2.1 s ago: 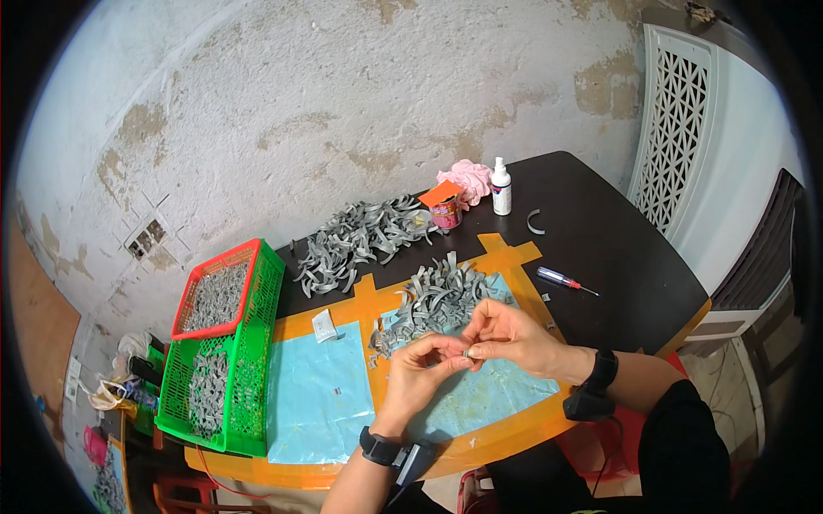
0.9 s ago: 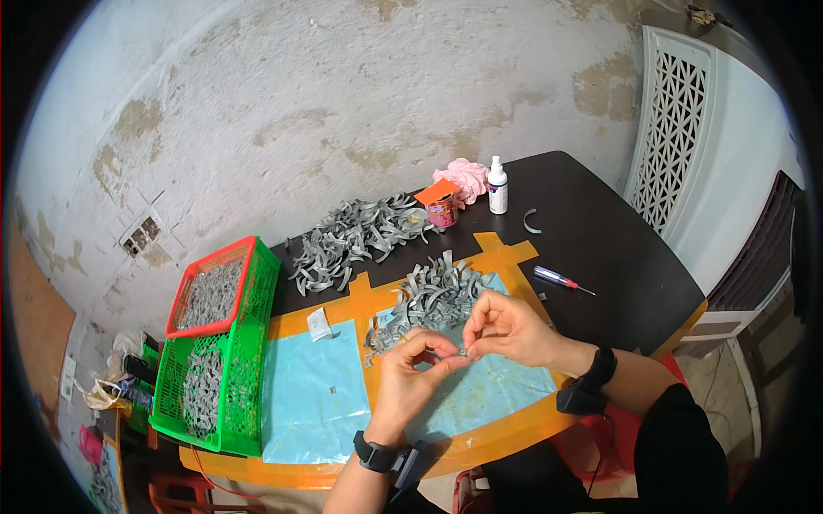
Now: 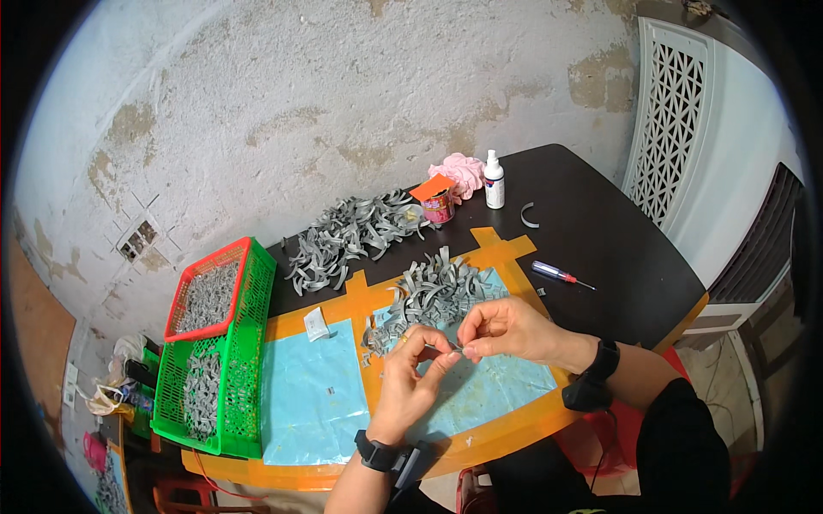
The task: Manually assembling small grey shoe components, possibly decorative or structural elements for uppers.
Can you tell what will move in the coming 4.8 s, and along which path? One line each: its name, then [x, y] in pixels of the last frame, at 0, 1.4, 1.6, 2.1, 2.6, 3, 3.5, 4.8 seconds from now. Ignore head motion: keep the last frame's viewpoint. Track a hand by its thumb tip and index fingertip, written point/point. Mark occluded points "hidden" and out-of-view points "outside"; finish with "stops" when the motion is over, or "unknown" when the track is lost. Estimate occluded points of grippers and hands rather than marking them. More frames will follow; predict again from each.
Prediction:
small grey strap with buckle: [459, 351] [454, 350] [451, 350] [212, 370] hidden hidden hidden hidden
small curved grey strap: hidden hidden hidden hidden hidden hidden [461, 353] [457, 337]
left hand: [459, 354]/[449, 351] [450, 347]/[445, 347] [442, 351]/[443, 351] [210, 372]/[206, 366] [365, 334]/[353, 322] [399, 324]/[398, 317] [456, 338]/[456, 333] [444, 341]/[449, 334]
right hand: [472, 352]/[470, 344] [468, 350]/[464, 349] [466, 346]/[459, 345] [478, 296]/[473, 293] [481, 298]/[472, 291] [470, 313]/[466, 306] [464, 336]/[462, 336] [467, 337]/[465, 333]

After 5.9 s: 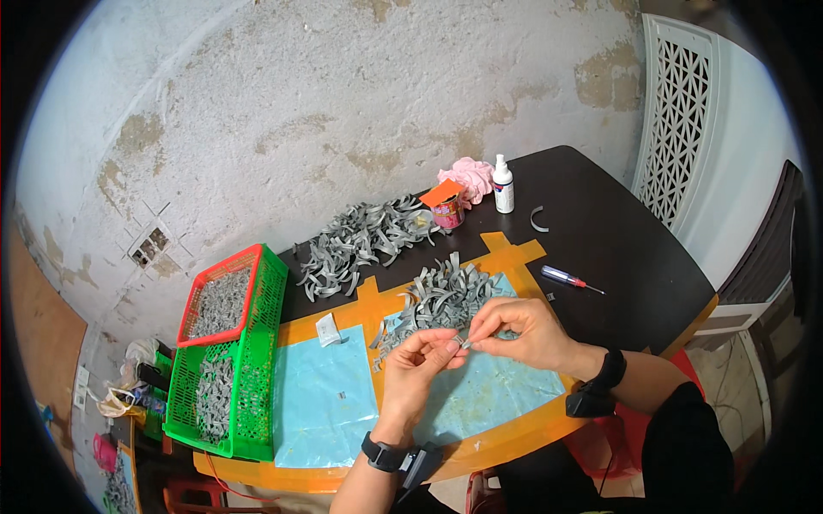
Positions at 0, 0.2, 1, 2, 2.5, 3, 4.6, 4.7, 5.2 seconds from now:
left hand: [454, 346]/[454, 332] [452, 345]/[454, 332] [453, 349]/[456, 337] [462, 356]/[465, 344] [452, 347]/[454, 338] [463, 356]/[465, 348] [459, 352]/[455, 347] [457, 351]/[453, 346] [472, 364]/[471, 345]

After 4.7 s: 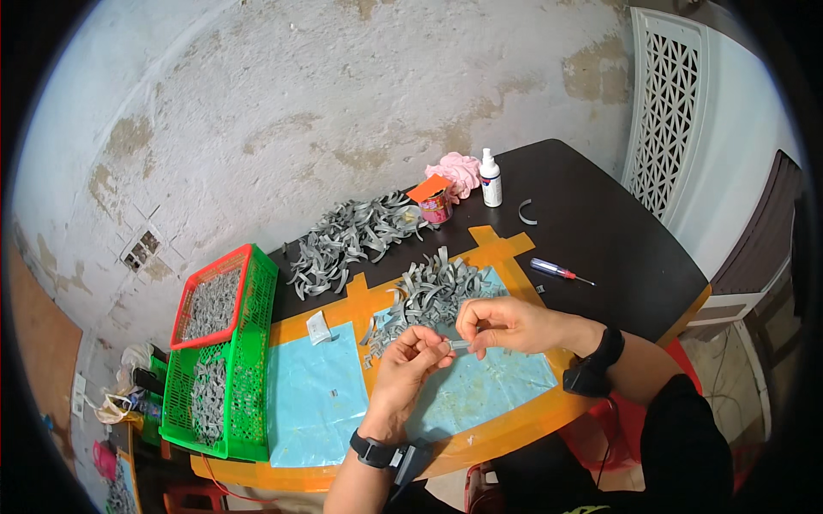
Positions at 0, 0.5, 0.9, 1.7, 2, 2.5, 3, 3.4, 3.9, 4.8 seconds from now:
small curved grey strap: [459, 344] [462, 343] [465, 362] [466, 365] [456, 347] [453, 346] [449, 338] stops
left hand: [446, 345]/[442, 340] [461, 358]/[459, 339] [463, 361]/[466, 354] [467, 368]/[473, 365] [457, 355]/[456, 343] [453, 350]/[445, 326] [455, 351]/[438, 320] [454, 348]/[446, 331] [453, 344]/[450, 330] [453, 340]/[446, 333]
right hand: [474, 350]/[475, 342] [471, 353]/[471, 334] [471, 360]/[469, 349] [475, 352]/[471, 351] [472, 344]/[469, 341] [470, 348]/[461, 340] [467, 340]/[458, 332] unknown

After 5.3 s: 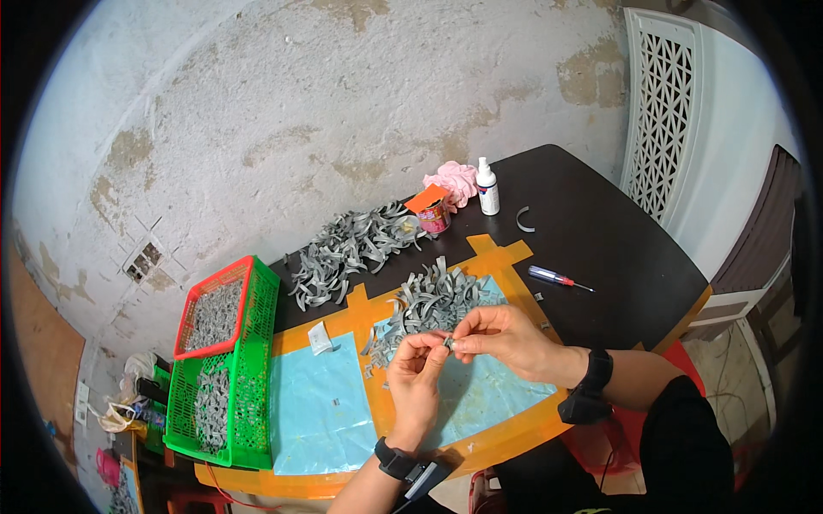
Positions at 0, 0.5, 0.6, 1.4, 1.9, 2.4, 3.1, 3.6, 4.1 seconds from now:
small curved grey strap: [449, 343] [450, 346] [452, 346] [455, 352] [457, 357] [459, 354] [457, 355] [457, 361] [456, 351]
left hand: [446, 346]/[441, 342] [448, 348]/[444, 344] [448, 349]/[445, 344] [452, 354]/[446, 350] [457, 360]/[453, 355] [456, 357]/[452, 351] [455, 358]/[447, 355] [457, 363]/[454, 355] [455, 359]/[449, 350]
right hand: [464, 343]/[459, 340] [464, 347]/[461, 343] [465, 347]/[461, 342] [466, 352]/[459, 346] [468, 356]/[462, 349] [468, 354]/[461, 345] [468, 355]/[460, 348] [468, 359]/[463, 353] [469, 348]/[462, 345]

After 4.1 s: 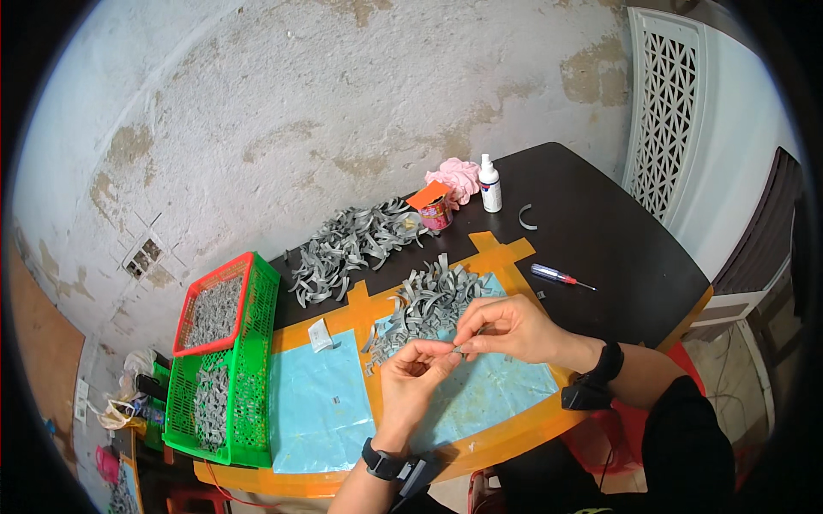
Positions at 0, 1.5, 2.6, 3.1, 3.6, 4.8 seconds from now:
right hand: [471, 346]/[464, 343] [482, 358]/[481, 349] [479, 350]/[477, 347] [478, 353]/[477, 348] [480, 357]/[485, 351] [479, 348]/[477, 345]

